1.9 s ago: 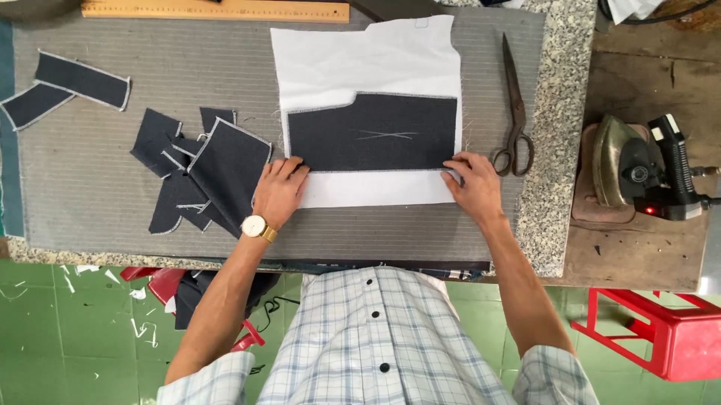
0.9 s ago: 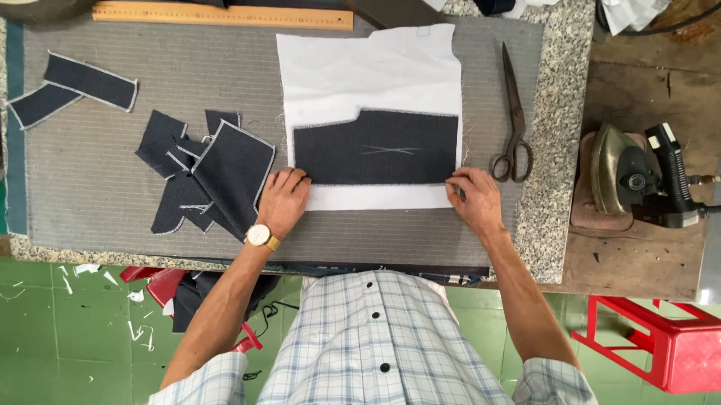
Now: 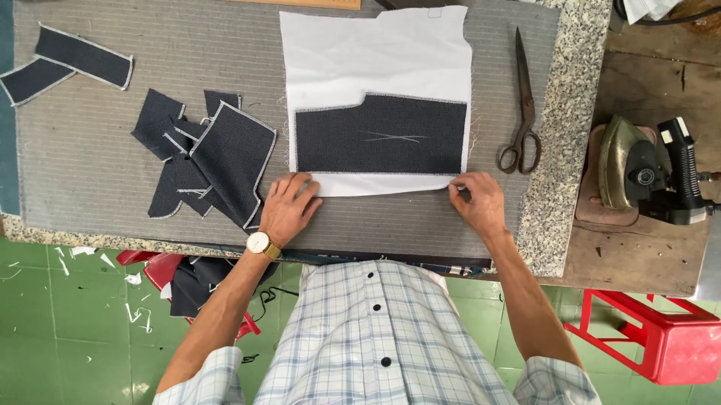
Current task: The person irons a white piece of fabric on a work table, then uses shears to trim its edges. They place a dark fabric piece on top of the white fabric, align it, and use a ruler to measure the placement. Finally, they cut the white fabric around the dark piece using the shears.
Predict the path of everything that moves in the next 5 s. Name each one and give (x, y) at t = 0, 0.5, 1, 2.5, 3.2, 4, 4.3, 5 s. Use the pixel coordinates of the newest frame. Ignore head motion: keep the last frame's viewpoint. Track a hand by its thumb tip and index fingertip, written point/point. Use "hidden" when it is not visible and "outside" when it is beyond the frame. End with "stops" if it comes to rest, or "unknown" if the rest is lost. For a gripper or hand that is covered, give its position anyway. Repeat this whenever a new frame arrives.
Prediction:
wooden ruler: (299, 2) (299, 2) (299, 2) (299, 2) (299, 2) outside outside (233, 38)
left hand: (320, 198)/(318, 185) (335, 191)/(336, 176) (337, 176)/(335, 171) (307, 163)/(298, 167) (306, 164)/(293, 166) (241, 5)/outside (235, 15)/(245, 15) (240, 62)/(229, 50)
right hand: (451, 184)/(451, 184) (451, 178)/(453, 177) (451, 184)/(451, 179) (454, 169)/(463, 170) stops

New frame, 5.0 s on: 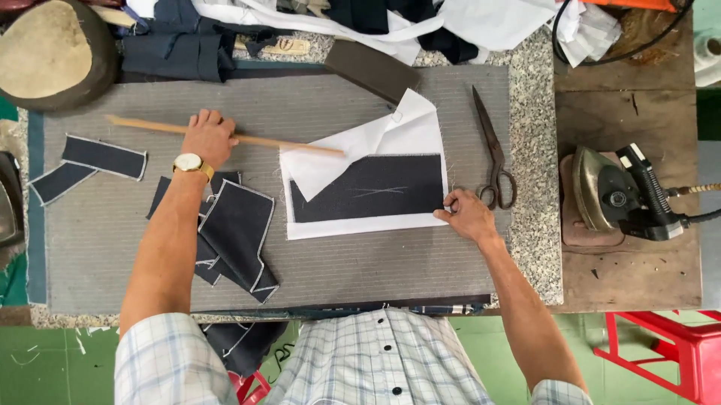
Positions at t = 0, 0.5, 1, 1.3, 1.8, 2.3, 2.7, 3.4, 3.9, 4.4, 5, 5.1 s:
wooden ruler: (225, 136) (273, 243) (232, 221) (266, 201) (295, 269) (344, 270) (353, 266) (352, 265) (351, 262) (254, 254) (229, 220) (229, 220)
left hand: (236, 142)/(226, 133) (281, 242)/(291, 224) (250, 207)/(257, 188) (268, 220)/(261, 211) (317, 280)/(293, 264) (352, 278)/(334, 261) (359, 271)/(343, 252) (358, 268)/(342, 250) (358, 268)/(341, 249) (260, 259)/(242, 246) (335, 238)/(335, 213) (338, 241)/(336, 217)
right hand: (435, 214)/(446, 207) (434, 214)/(444, 206) (435, 214)/(445, 206) (436, 215)/(445, 206) (437, 214)/(447, 207) (438, 213)/(447, 206) (437, 214)/(447, 207) (437, 214)/(448, 207) (437, 214)/(448, 206) (434, 217)/(438, 205) (424, 232)/(422, 224) (426, 235)/(423, 228)

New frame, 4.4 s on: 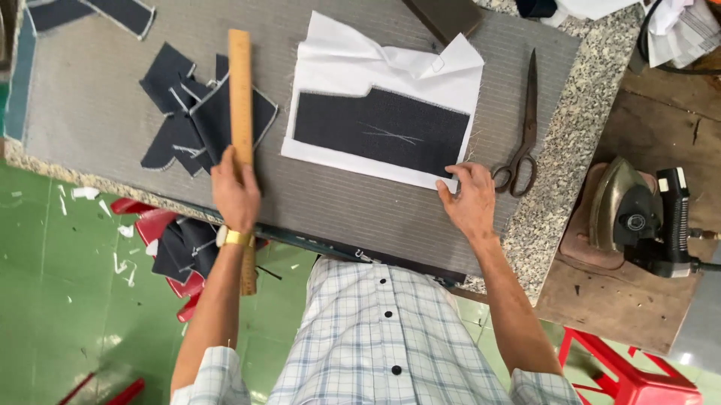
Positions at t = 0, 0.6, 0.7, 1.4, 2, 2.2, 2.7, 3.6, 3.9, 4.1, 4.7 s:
wooden ruler: (242, 161) (226, 119) stops
left hand: (246, 167)/(231, 147) (330, 171)/(337, 144) (332, 175)/(338, 148) (322, 101)/(324, 88) (325, 96)/(320, 93) (325, 95)/(319, 93) (262, 131)/(260, 123) (345, 56)/(356, 40) (341, 41)/(348, 34) (323, 30)/(325, 7) (317, 189)/(319, 177)
right hand: (439, 181)/(447, 170) (424, 194)/(424, 185) (424, 198)/(423, 190) (455, 122)/(461, 105) (458, 120)/(463, 117) (457, 119)/(463, 115) (483, 191)/(486, 182) (435, 84)/(437, 72) (449, 51)/(454, 45) (450, 70)/(456, 55) (426, 201)/(427, 196)

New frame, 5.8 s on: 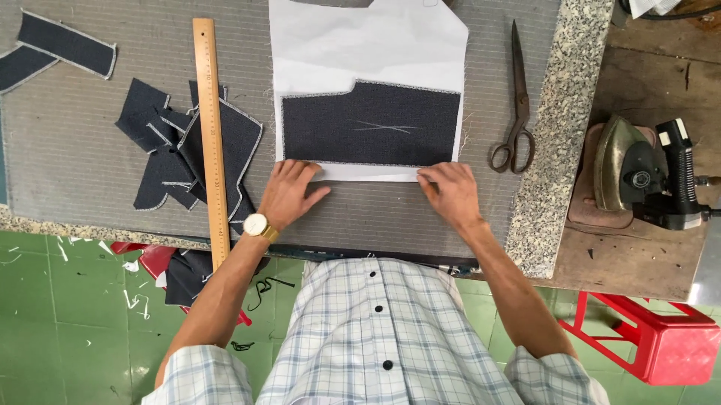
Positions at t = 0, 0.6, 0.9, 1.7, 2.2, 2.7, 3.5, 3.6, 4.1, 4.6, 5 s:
wooden ruler: (213, 152) (213, 152) (213, 152) (214, 153) (224, 168) (336, 214) (340, 205) (340, 205) (207, 154) (155, 95) (127, 70)
left hand: (327, 187)/(320, 173) (289, 170)/(288, 169) (287, 163)/(285, 162) (239, 167)/(222, 158) (227, 189)/(217, 190) (341, 229)/(329, 210) (343, 226)/(331, 207) (343, 226)/(331, 207) (225, 171)/(194, 148) (158, 113)/(156, 97) (137, 92)/(130, 76)
right hand: (419, 179)/(419, 174) (442, 177)/(442, 170) (445, 170)/(448, 161) (444, 167)/(450, 158) (446, 168)/(450, 158) (445, 168)/(450, 159) (446, 168)/(450, 158) (446, 168)/(450, 158) (447, 189)/(441, 184) (455, 201)/(450, 192) (504, 173)/(503, 163)

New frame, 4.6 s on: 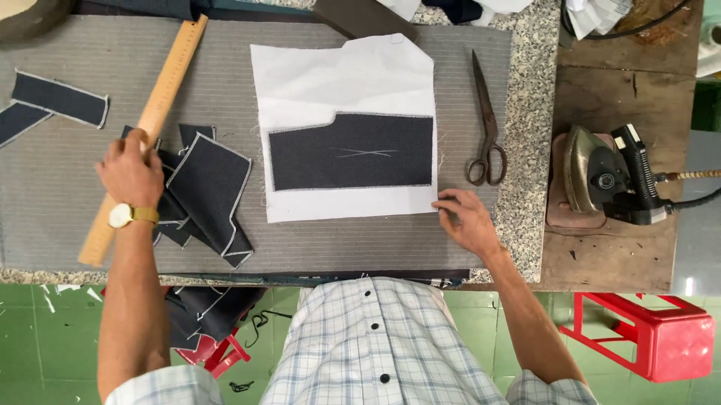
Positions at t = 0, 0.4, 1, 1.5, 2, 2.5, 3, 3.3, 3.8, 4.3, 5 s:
wooden ruler: (144, 137) (121, 116) stops
metal tailor's shears: (489, 126) (489, 128) (498, 121) (493, 121) (499, 141) stops
large dark fabric panel with chalk writing: (208, 309) (208, 309) (208, 309) (208, 309) (208, 309) (205, 310) (142, 382) (110, 388) (25, 392) outside (91, 358)
left hand: (148, 154)/(146, 139) (127, 136)/(121, 122) (275, 236)/(252, 224) (275, 234)/(253, 225) (203, 341)/(199, 332) (219, 323)/(221, 317) (138, 389)/(137, 384) outside outside outside (4, 403)/outside
right hand: (438, 214)/(432, 205) (480, 183)/(477, 174) (476, 178)/(476, 170) (450, 175)/(450, 170) (277, 339)/(275, 336) (196, 366)/(194, 365) (159, 393)/(152, 374) (77, 373)/(76, 370) (15, 354)/(33, 343) (68, 321)/(103, 301) (164, 360)/(159, 338)

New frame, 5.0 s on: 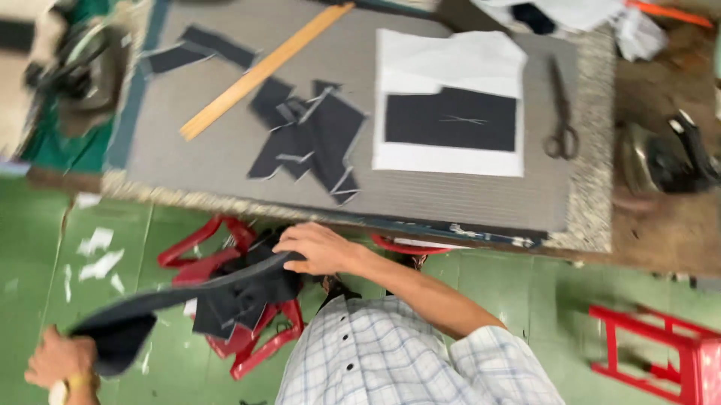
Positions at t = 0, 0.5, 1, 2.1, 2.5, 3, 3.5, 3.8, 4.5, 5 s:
dark fabric piece with chalk cross: (452, 119) (452, 119) (452, 119) (436, 114) stops
metal tailor's shears: (562, 113) (562, 113) (539, 109) (520, 202) (517, 202) (519, 200) (510, 202) (509, 200) (518, 192) (509, 199)
large dark fabric panel with chalk writing: (175, 298) (286, 248) stops
pile of small dark fabric pieces: (313, 133) (313, 133) (293, 134) (254, 118) stops
left hand: (77, 342)/(56, 327) (327, 197)/(315, 175) (338, 167)/(338, 150) (430, 142)/(423, 136) (435, 154)/(428, 131) (426, 146)/(415, 118) (427, 152)/(422, 134) (427, 152)/(423, 134) (424, 155)/(415, 129) (420, 156)/(415, 133)
right hand: (283, 265)/(274, 251) (563, 162)/(561, 153) (540, 141)/(540, 129) (529, 224)/(525, 246) (532, 221)/(510, 216) (534, 217)/(523, 243) (514, 220)/(509, 223) (513, 221)/(509, 225) (525, 210)/(508, 218) (509, 216)/(506, 219)

